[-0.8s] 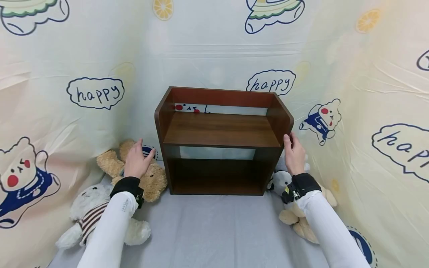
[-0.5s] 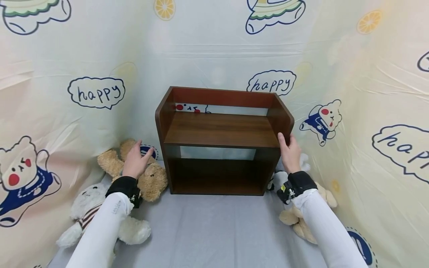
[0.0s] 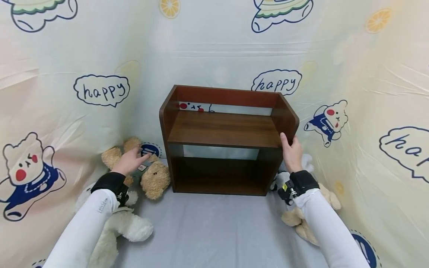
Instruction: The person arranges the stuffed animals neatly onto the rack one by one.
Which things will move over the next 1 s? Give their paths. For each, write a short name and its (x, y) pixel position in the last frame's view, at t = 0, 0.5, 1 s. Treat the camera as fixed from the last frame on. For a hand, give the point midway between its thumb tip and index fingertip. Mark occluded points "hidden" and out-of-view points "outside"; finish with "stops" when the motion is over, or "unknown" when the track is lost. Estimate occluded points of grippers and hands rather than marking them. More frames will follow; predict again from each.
left hand: (138, 152) (135, 161) (128, 171)

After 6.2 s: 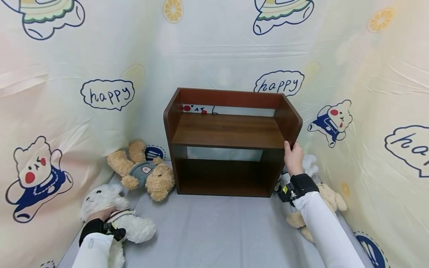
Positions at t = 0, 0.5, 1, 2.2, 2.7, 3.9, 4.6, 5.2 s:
white teddy bear in striped shirt: hidden (116, 216) (116, 211) (123, 196) (129, 196) (155, 200) (171, 197) (188, 190)

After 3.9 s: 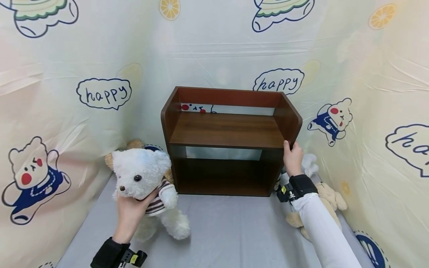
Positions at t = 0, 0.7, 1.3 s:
white teddy bear in striped shirt: (153, 201) (169, 198) (187, 191)
left hand: (139, 183) (156, 179) (172, 175)

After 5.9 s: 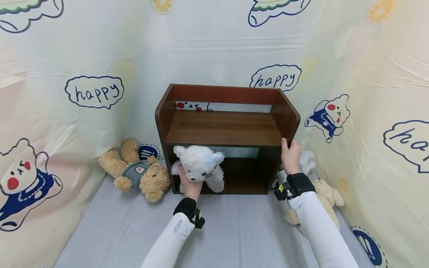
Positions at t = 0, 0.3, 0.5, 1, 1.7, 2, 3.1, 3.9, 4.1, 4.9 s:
white teddy bear in striped shirt: (203, 171) (203, 171) (203, 170) (202, 166) (205, 161) (205, 160) (204, 160) stops
left hand: (189, 162) (190, 161) (189, 159) (187, 155) (188, 152) (188, 149) (188, 155) (192, 168) (192, 172) (191, 180)

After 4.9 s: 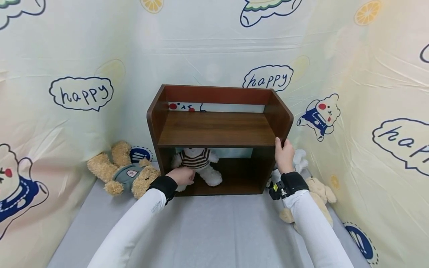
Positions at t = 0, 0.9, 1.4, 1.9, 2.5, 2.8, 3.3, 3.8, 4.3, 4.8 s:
left hand: (186, 182) (180, 189) (176, 192) (166, 195) (156, 194) (153, 190) (148, 183) (142, 176) (139, 174) (133, 174)

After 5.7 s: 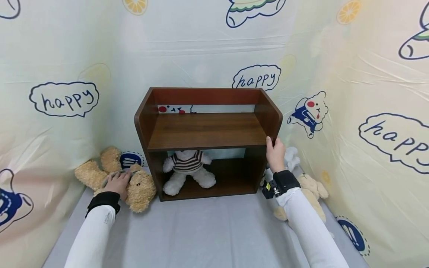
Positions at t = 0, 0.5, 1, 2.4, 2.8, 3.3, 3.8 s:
tan teddy bear in blue-grey shirt: (118, 181) (118, 181) (117, 184) (113, 193) (113, 195) stops
left hand: (121, 184) (123, 186) (122, 187) (124, 195) (126, 197) (123, 199) (123, 200)

